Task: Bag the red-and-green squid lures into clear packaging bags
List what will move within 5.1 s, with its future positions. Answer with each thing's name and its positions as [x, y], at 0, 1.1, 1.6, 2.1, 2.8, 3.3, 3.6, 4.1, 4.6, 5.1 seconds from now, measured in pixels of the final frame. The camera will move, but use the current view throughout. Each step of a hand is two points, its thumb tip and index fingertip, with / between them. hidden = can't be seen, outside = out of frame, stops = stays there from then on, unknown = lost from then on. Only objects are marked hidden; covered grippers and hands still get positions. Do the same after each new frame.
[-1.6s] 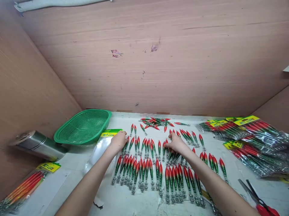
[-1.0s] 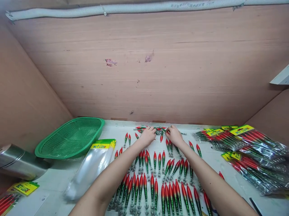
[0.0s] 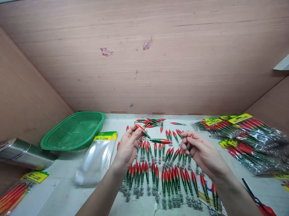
red-and-green squid lure: [142, 130] [133, 126] [134, 128] [135, 129] hidden hidden hidden hidden hidden hidden
red-and-green squid lure: [189, 143] [169, 138] hidden hidden hidden hidden hidden hidden hidden hidden
red-and-green squid lure: [161, 141] [138, 130] [138, 130] [142, 131] [149, 133] stops
red-and-green squid lure: hidden hidden [149, 130] [161, 130] [158, 131] [156, 134] stops
red-and-green squid lure: hidden hidden hidden hidden hidden hidden hidden [141, 115] [147, 115] [149, 119]
red-and-green squid lure: hidden hidden hidden hidden hidden hidden hidden [165, 115] [163, 117] [164, 128]
left hand: [142, 129]/[139, 127] [138, 122]/[136, 122] [138, 122]/[135, 121] [160, 134]/[155, 136] [146, 123]/[144, 121] [147, 124]/[144, 122] [144, 122]/[142, 120] [144, 114]/[142, 112] [150, 113]/[149, 111] [152, 116]/[150, 114]
right hand: [186, 136]/[182, 136] [166, 127]/[172, 135] [144, 121]/[144, 120] [158, 120]/[156, 124] [155, 120]/[155, 120] [151, 122]/[152, 119] [150, 121]/[151, 117] [161, 115]/[162, 113] [159, 116]/[160, 115] [158, 126]/[160, 132]

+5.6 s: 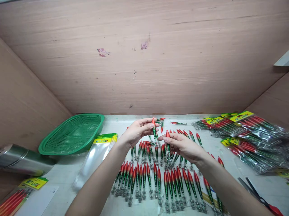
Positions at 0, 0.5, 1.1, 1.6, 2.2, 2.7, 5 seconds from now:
red-handled pliers: [261, 201] [261, 201] [261, 201] [261, 201] outside outside outside
red-and-green squid lure: [154, 128] [155, 137] [142, 135] [146, 139] [185, 169] [184, 174] [183, 177]
red-and-green squid lure: [168, 142] [177, 145] [173, 132] [178, 137] stops
left hand: [155, 125]/[157, 121] [156, 133]/[156, 127] [141, 131]/[139, 128] [145, 135]/[140, 135] [182, 171]/[179, 164] [188, 180]/[181, 168] [185, 186]/[187, 172]
right hand: [163, 137]/[160, 141] [173, 141]/[166, 141] [167, 126]/[170, 127] [209, 150]/[218, 155] outside outside [197, 215]/outside

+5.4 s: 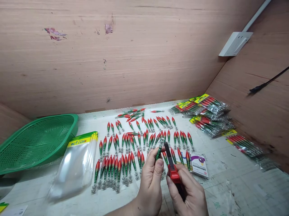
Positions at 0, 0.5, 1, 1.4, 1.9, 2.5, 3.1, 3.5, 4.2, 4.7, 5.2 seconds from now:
red-handled pliers: [173, 171] [199, 161] [220, 157] stops
red-and-green squid lure: [158, 153] [131, 129] [125, 123] hidden hidden hidden hidden hidden hidden hidden hidden
red-and-green squid lure: [131, 134] [131, 134] [131, 134] [130, 124] [140, 123] [150, 121] [142, 123] hidden hidden hidden hidden
red-and-green squid lure: hidden hidden hidden hidden hidden hidden [129, 113] [125, 119] [123, 118] [121, 124] [133, 127]
red-and-green squid lure: hidden hidden hidden hidden hidden hidden hidden [141, 111] [150, 105] [156, 103] [161, 104]
left hand: [159, 160]/[159, 150] [130, 134]/[137, 131] [129, 121]/[128, 118] [128, 123]/[128, 120] [127, 123]/[127, 120] [133, 117]/[131, 115] [132, 113]/[130, 112] [126, 117]/[127, 118] [127, 121]/[124, 120] [129, 124]/[128, 122] [139, 127]/[142, 125]
right hand: [169, 177]/[167, 179] [194, 168]/[192, 171] unknown

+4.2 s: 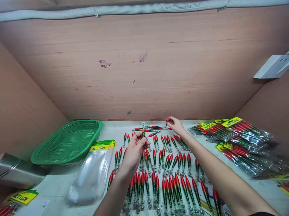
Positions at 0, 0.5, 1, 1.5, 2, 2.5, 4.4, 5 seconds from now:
red-and-green squid lure: [144, 133] [140, 138] [153, 144] [156, 148] [153, 149] [153, 150] hidden hidden
red-and-green squid lure: [168, 121] [175, 120] [185, 126] [194, 140] [195, 146] [192, 148] hidden hidden
red-and-green squid lure: [153, 134] [153, 134] [163, 159] hidden [176, 164] [175, 163] hidden [194, 164]
left hand: [147, 137]/[144, 134] [148, 140]/[146, 137] [159, 146]/[162, 143] [164, 153]/[166, 152] [164, 155]/[163, 153] [164, 154]/[162, 154] unknown
right hand: [164, 122]/[164, 120] [174, 116]/[173, 115] [184, 124]/[186, 126] [195, 135]/[194, 139] [196, 137]/[191, 143] [189, 148]/[191, 149] [227, 157]/[229, 155] outside

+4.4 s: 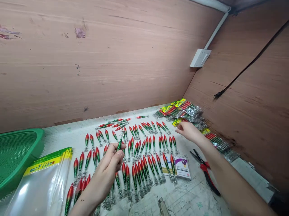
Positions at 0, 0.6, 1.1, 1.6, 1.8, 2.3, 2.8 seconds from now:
red-handled pliers: [204, 167] [202, 161] [145, 177] [152, 173] [155, 172] [148, 175] [150, 176]
right hand: [178, 130]/[179, 128] [202, 168]/[198, 165] [146, 191]/[138, 177] unknown

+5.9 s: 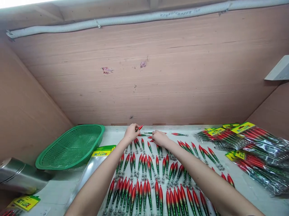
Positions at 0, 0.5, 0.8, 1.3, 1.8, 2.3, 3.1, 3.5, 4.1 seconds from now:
red-and-green squid lure: [139, 128] [147, 143] [157, 152] [156, 149] [154, 146] hidden hidden hidden hidden
red-and-green squid lure: [153, 137] [164, 135] [169, 149] [171, 149] [179, 148] hidden hidden hidden hidden
red-and-green squid lure: hidden hidden hidden hidden hidden [155, 134] [164, 148] [166, 156] [131, 138]
red-and-green squid lure: [178, 134] [178, 134] [178, 134] [178, 134] [178, 134] [177, 134] [183, 137] [186, 144] [182, 143]
left hand: [143, 128]/[142, 125] [150, 144]/[149, 140] [160, 155]/[158, 147] [157, 149]/[153, 139] [158, 139]/[155, 137] [157, 136]/[155, 133] [165, 146]/[167, 148] [166, 154]/[167, 153] [134, 138]/[134, 133]
right hand: [150, 140]/[150, 137] [160, 132]/[161, 132] [168, 145]/[169, 144] [171, 145]/[171, 146] [175, 138]/[176, 137] [174, 136]/[175, 133] [183, 135]/[185, 135] [187, 143]/[187, 140] [179, 139]/[180, 138]

